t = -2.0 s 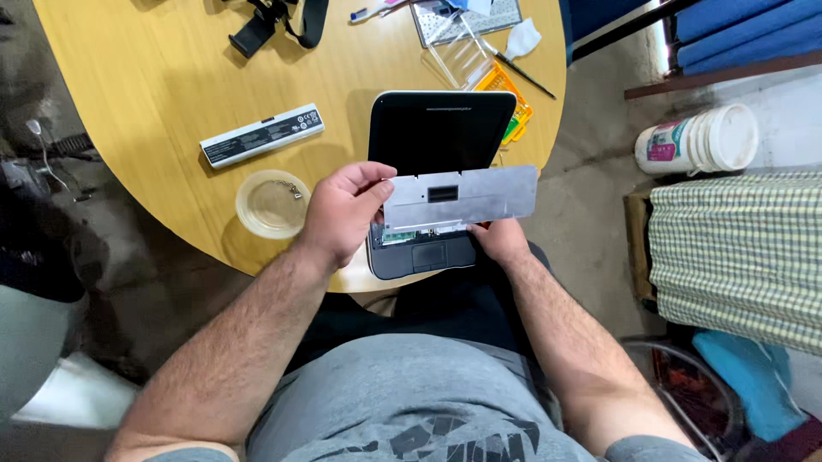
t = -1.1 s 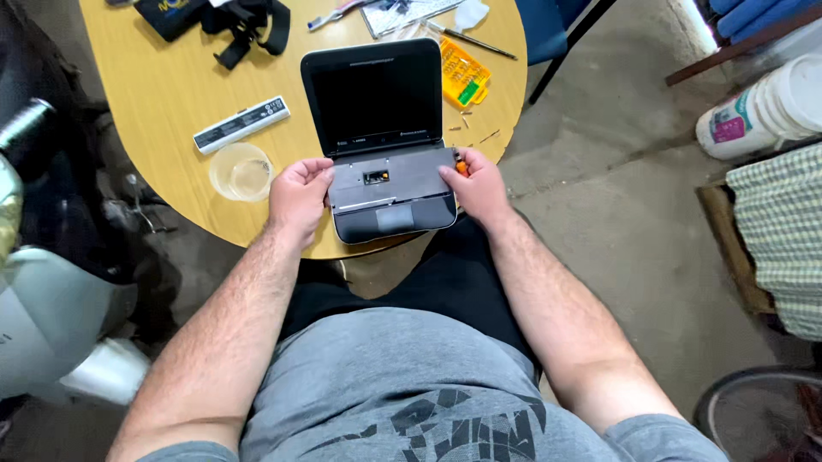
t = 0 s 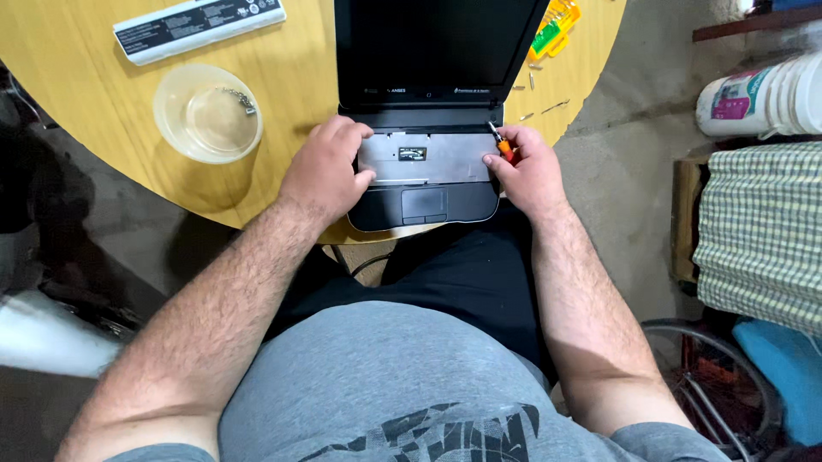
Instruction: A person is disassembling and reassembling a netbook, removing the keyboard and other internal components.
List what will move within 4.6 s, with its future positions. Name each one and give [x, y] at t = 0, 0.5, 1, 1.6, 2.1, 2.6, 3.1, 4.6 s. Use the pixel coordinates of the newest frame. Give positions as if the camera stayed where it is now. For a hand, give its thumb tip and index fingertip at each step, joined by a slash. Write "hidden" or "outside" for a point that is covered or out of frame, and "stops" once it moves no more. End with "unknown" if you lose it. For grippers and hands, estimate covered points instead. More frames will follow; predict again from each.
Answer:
left hand: [368, 174]/[369, 133] [368, 183]/[369, 132] [368, 205]/[368, 135] [369, 185]/[369, 137] [373, 188]/[365, 138] [373, 182]/[366, 140] [372, 176]/[363, 136] [383, 183]/[368, 135]
right hand: [488, 159]/[497, 133] [486, 161]/[497, 133] [485, 165]/[496, 128] [496, 154]/[502, 139] [477, 170]/[492, 132] [475, 178]/[490, 132] [474, 175]/[493, 132] [468, 178]/[471, 134]

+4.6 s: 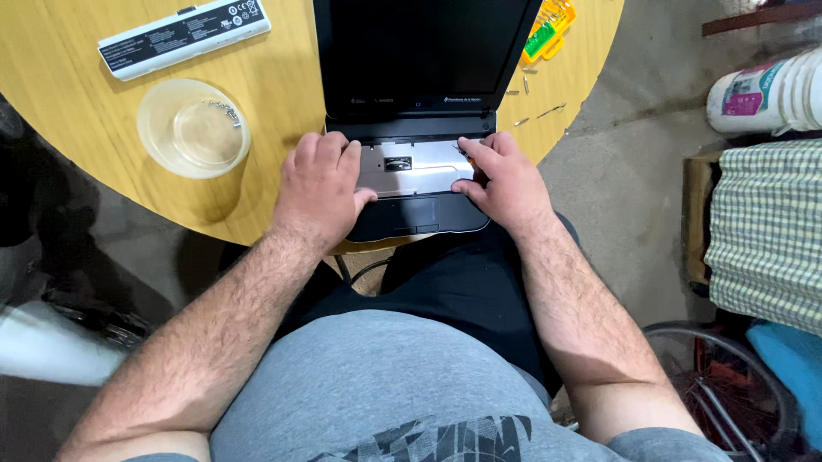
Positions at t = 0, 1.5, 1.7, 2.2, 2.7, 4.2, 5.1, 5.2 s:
silver metal cover plate: [414, 168] [404, 170] [411, 169] [418, 168] [417, 169] [430, 177] [503, 208] [495, 225]
orange-handled screwdriver: hidden [421, 174] [440, 181] [488, 167] [489, 168] [531, 149] [514, 137] [519, 147]
left hand: [372, 193]/[355, 145] [365, 200]/[348, 148] [366, 192]/[350, 149] [366, 193]/[352, 148] [342, 195]/[348, 150] [346, 187]/[351, 178] [381, 228]/[386, 224] [378, 267]/[389, 262]
right hand: [459, 186]/[461, 142] [412, 188]/[420, 167] [430, 190]/[429, 164] [482, 184]/[484, 144] [485, 183]/[488, 146] [529, 156]/[530, 141] [511, 150]/[531, 128] [512, 154]/[535, 132]

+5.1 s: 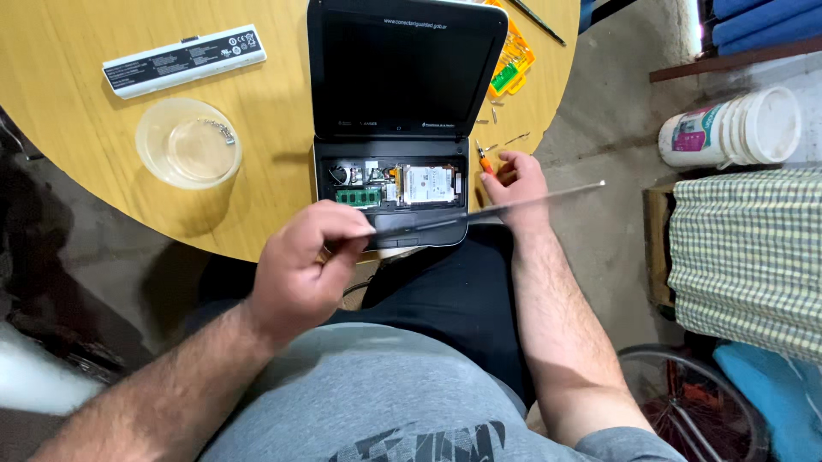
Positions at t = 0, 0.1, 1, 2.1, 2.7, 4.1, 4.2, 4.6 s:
silver metal cover plate: [475, 214] [467, 225] [450, 256] [513, 289] [432, 221] [479, 138] [475, 141] [469, 139]
left hand: [367, 233]/[371, 228] [365, 262]/[375, 259] [366, 281]/[369, 293] [406, 290]/[412, 311] [354, 213]/[340, 206] [390, 240]/[382, 202] [391, 239]/[383, 198] [392, 236]/[390, 189]
right hand: [484, 176]/[501, 157] [485, 179]/[505, 160] [535, 235]/[551, 198] [480, 283]/[471, 207] [490, 222]/[500, 209] [533, 163]/[539, 164] [528, 163]/[535, 164] [522, 161]/[529, 160]

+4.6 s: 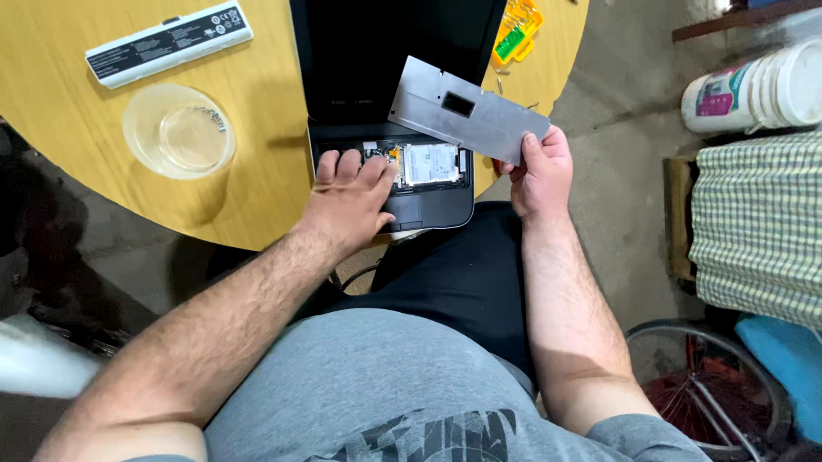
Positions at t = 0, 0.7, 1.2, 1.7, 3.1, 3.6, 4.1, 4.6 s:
silver metal cover plate: [469, 112] [470, 118] [468, 121] [465, 122] [406, 168] [409, 165] [399, 163] [395, 168]
left hand: [392, 218]/[387, 170] [386, 214]/[383, 178] [384, 208]/[382, 170] [391, 203]/[387, 164] [341, 212]/[333, 173] [335, 207]/[323, 178] [334, 204]/[324, 178] [333, 195]/[326, 176]
right hand: [527, 133]/[534, 132] [528, 135]/[534, 134] [526, 136]/[532, 133] [523, 135]/[530, 132] [465, 164]/[472, 160] [472, 159]/[475, 163] [467, 155]/[474, 162] [455, 162]/[468, 146]

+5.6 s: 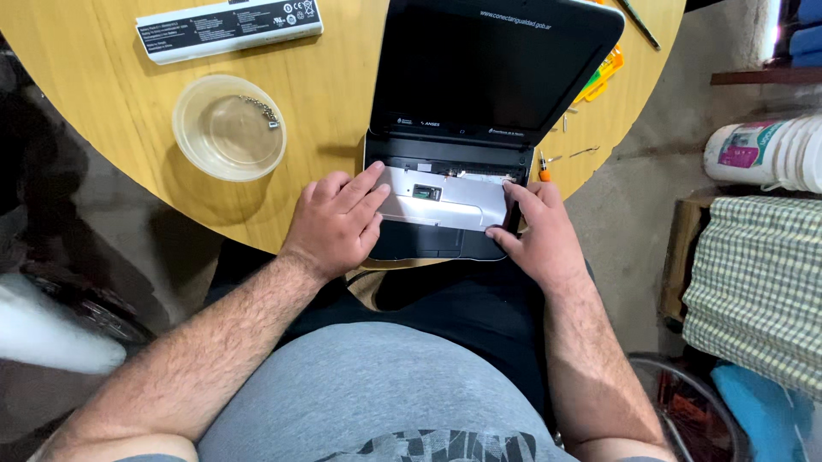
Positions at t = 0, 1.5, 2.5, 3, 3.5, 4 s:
left hand: [378, 214]/[388, 187] [396, 211]/[398, 179] [419, 253]/[415, 201] [399, 214]/[400, 193] [386, 205]/[397, 186] [391, 206]/[410, 201]
right hand: [492, 233]/[509, 184] [503, 217]/[513, 183] [445, 269]/[454, 200] [499, 207]/[498, 189] [495, 215]/[505, 181] [462, 209]/[473, 202]

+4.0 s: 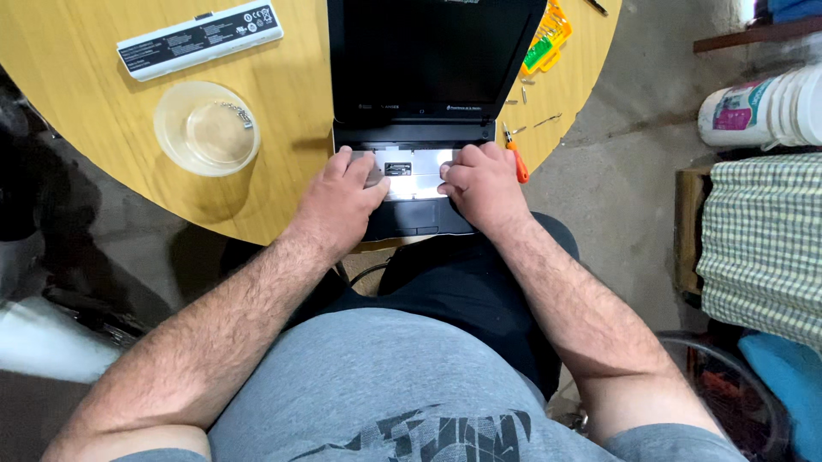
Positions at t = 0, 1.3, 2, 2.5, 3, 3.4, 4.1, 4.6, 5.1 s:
left hand: [368, 191]/[386, 186] [332, 194]/[342, 157] [367, 203]/[368, 170] [366, 204]/[370, 171] [356, 208]/[352, 169] [339, 235]/[331, 206] [332, 254]/[320, 239] [328, 254]/[316, 238] [332, 262]/[312, 249]
right hand: [437, 188]/[447, 180] [417, 192]/[420, 179] [464, 207]/[462, 188] [472, 188]/[470, 183] [479, 182]/[480, 177] [486, 180]/[485, 173] [497, 172]/[491, 169] [496, 167]/[495, 161] outside

